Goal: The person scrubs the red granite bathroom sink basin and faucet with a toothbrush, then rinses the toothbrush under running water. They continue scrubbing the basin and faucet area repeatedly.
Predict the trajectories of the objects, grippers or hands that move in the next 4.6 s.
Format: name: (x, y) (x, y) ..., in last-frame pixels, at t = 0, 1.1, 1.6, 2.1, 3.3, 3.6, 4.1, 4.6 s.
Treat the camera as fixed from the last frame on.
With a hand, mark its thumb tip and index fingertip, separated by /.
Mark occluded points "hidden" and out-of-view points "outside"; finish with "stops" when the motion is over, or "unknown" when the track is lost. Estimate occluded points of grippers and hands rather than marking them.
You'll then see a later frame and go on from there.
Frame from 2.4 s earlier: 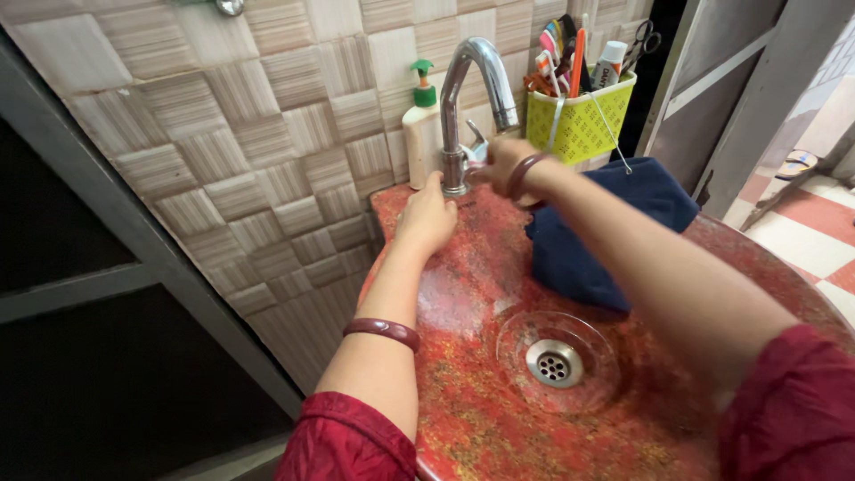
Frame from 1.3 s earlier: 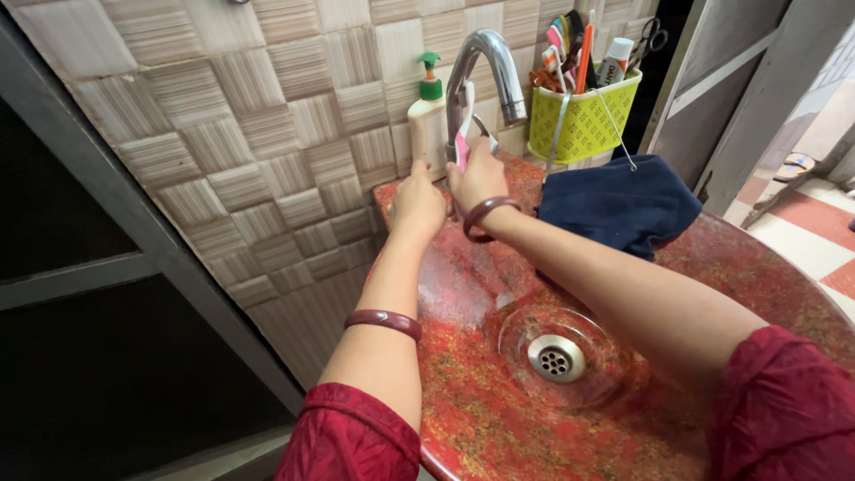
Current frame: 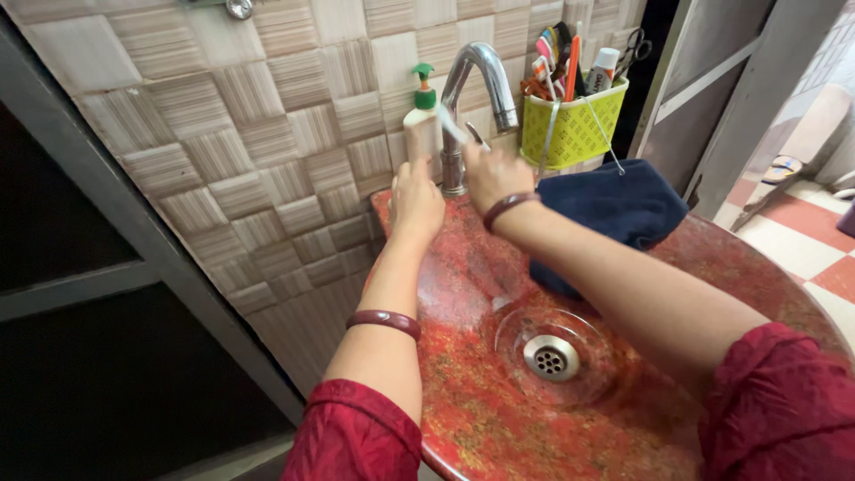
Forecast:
pink and white toothbrush: (464, 144) (547, 196) (501, 155) (505, 153) (509, 170) (511, 168) (501, 171) (504, 172)
left hand: (429, 182)/(426, 158) (439, 181)/(439, 150) (447, 191)/(455, 177) stops
right hand: (475, 169)/(475, 166) (562, 204)/(564, 204) (521, 165)/(507, 154) (515, 167)/(512, 166) (510, 176)/(513, 186) (512, 172)/(510, 184) (513, 169)/(519, 183) (508, 178)/(513, 174)

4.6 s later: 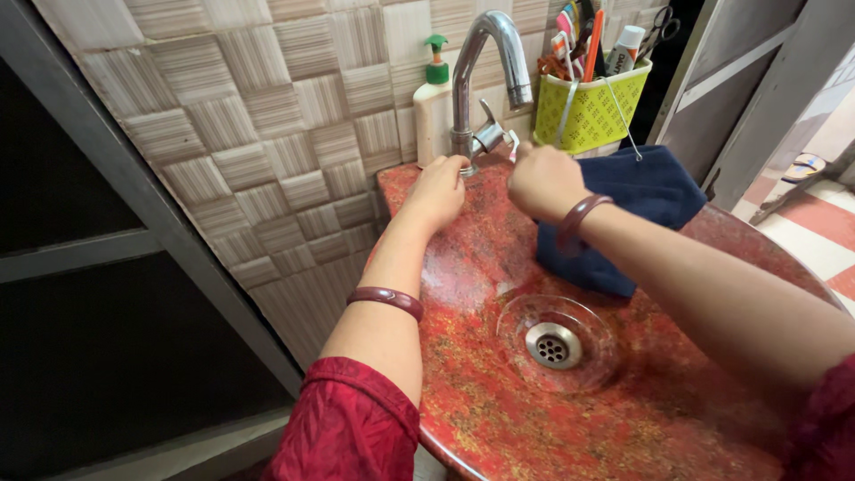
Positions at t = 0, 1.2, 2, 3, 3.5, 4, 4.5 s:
pink and white toothbrush: (516, 155) (505, 200) (513, 183) (538, 168) (512, 155) (530, 149) (506, 159)
right hand: (520, 161)/(525, 157) (510, 219)/(522, 211) (513, 207)/(520, 209) (553, 167)/(565, 169) (514, 159)/(541, 168) (523, 152)/(544, 163) (519, 162)/(543, 170)

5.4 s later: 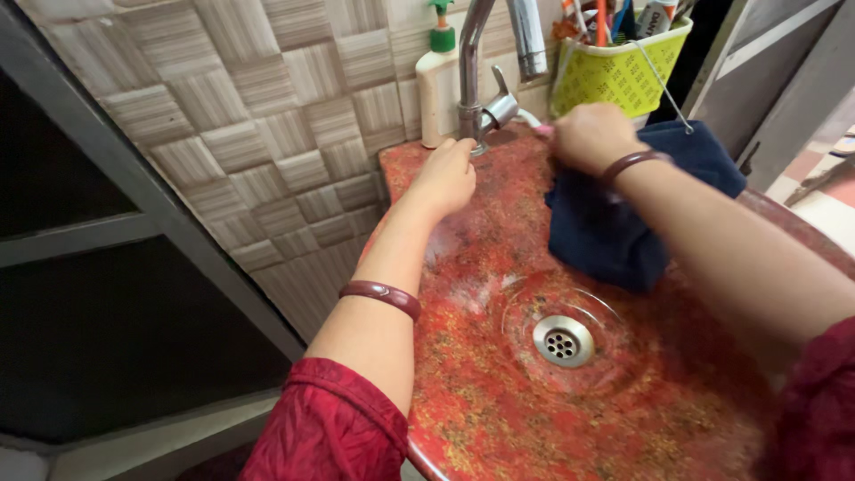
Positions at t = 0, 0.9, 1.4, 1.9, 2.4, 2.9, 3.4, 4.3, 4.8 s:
pink and white toothbrush: (544, 131) (551, 139) (558, 134) (508, 154) (458, 160) (450, 165) (455, 153) (456, 137) (459, 148)
white soap bottle with green pump: (440, 84) (440, 84) (440, 84) (440, 84) (449, 86) (483, 73) stops
left hand: (466, 166)/(470, 146) (467, 167)/(474, 149) (471, 166)/(477, 148) (440, 167)/(440, 145) (413, 164)/(408, 149) (417, 168)/(413, 155) (416, 187)/(393, 161) (422, 190)/(400, 163) (420, 184)/(404, 162)
right hand: (543, 135)/(567, 139) (559, 145)/(582, 140) (570, 147)/(582, 146) (512, 176)/(524, 181) (472, 165)/(482, 169) (461, 177)/(482, 183) (460, 163)/(477, 171) (473, 145)/(475, 133) (476, 144)/(483, 143)

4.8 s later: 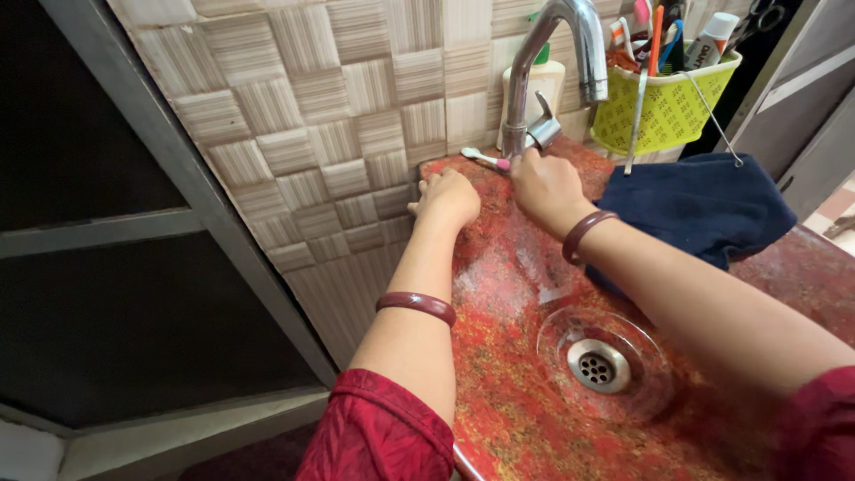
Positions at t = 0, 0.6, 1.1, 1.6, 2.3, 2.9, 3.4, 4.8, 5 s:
pink and white toothbrush: (502, 163) (484, 155) (492, 170) (491, 160) (485, 191) (515, 188) (495, 217) (494, 260) (521, 254)
left hand: (461, 196)/(445, 173) (448, 195)/(417, 175) (449, 209)/(415, 183) (443, 203)/(413, 186) (446, 194)/(424, 179) (446, 195)/(420, 169) (447, 170)/(432, 165) (446, 255)/(409, 220) (451, 264)/(415, 222)
right hand: (520, 161)/(527, 160) (504, 163)/(502, 158) (507, 170)/(502, 160) (504, 161)/(509, 160) (500, 196)/(502, 191) (522, 190)/(520, 180) (508, 225)/(515, 217) (517, 277)/(525, 264) (531, 267)/(537, 253)

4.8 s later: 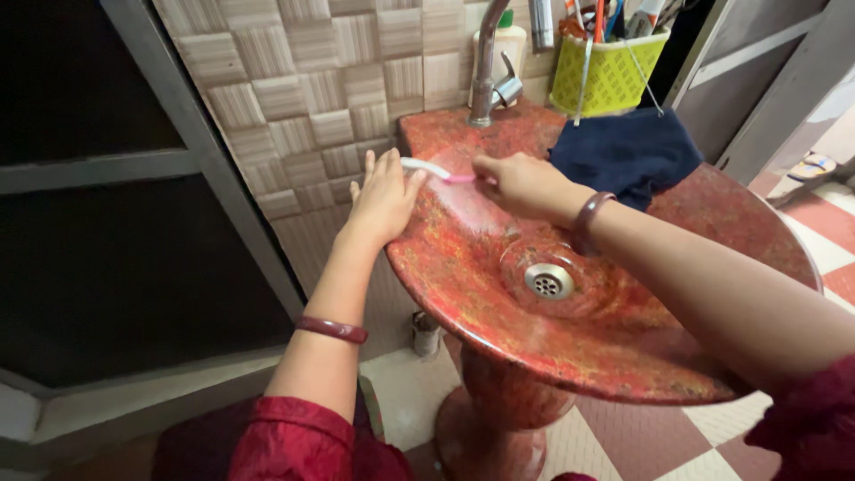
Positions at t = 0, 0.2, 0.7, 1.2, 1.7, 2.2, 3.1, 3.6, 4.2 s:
pink and white toothbrush: (461, 178) (483, 174) (456, 196) (462, 212) (453, 218) (465, 237) (471, 226) (469, 232) (513, 194)
left hand: (422, 175)/(390, 150) (426, 180)/(396, 150) (424, 191)/(407, 169) (420, 192)/(401, 170) (441, 203)/(403, 174) (435, 202)/(403, 177) (433, 186)/(412, 159) stops
right hand: (479, 190)/(485, 181) (490, 183)/(495, 174) (476, 210)/(481, 200) (479, 228)/(484, 220) (474, 234)/(478, 214) (485, 258)/(494, 246) (492, 242)/(504, 235) (486, 246)/(501, 242) (531, 213)/(539, 207)

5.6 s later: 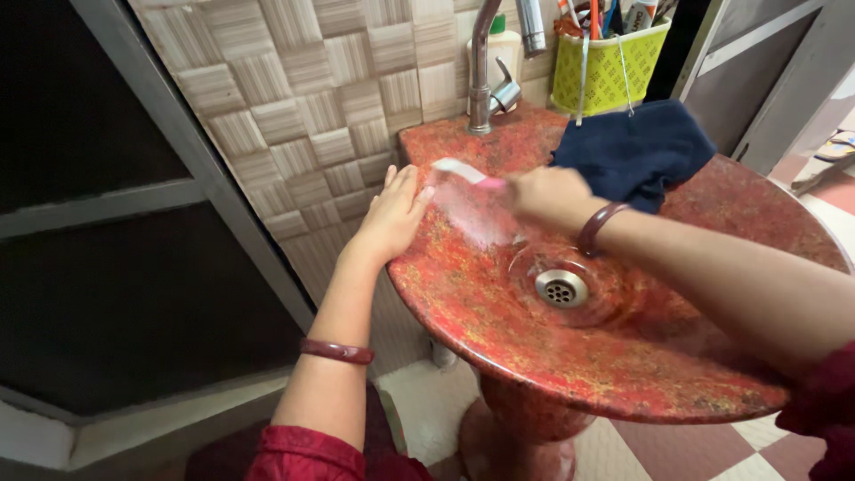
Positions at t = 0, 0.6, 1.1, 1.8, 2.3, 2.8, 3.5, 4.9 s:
pink and white toothbrush: (492, 183) (557, 190) (556, 196) (500, 259) (478, 271) (475, 228) (544, 165) (565, 154)
right hand: (516, 196)/(520, 195) (566, 202)/(577, 208) (568, 213)/(580, 219) (510, 276)/(541, 273) (499, 288)/(520, 285) (498, 242)/(511, 237) (546, 185)/(562, 189) (569, 173)/(583, 183)

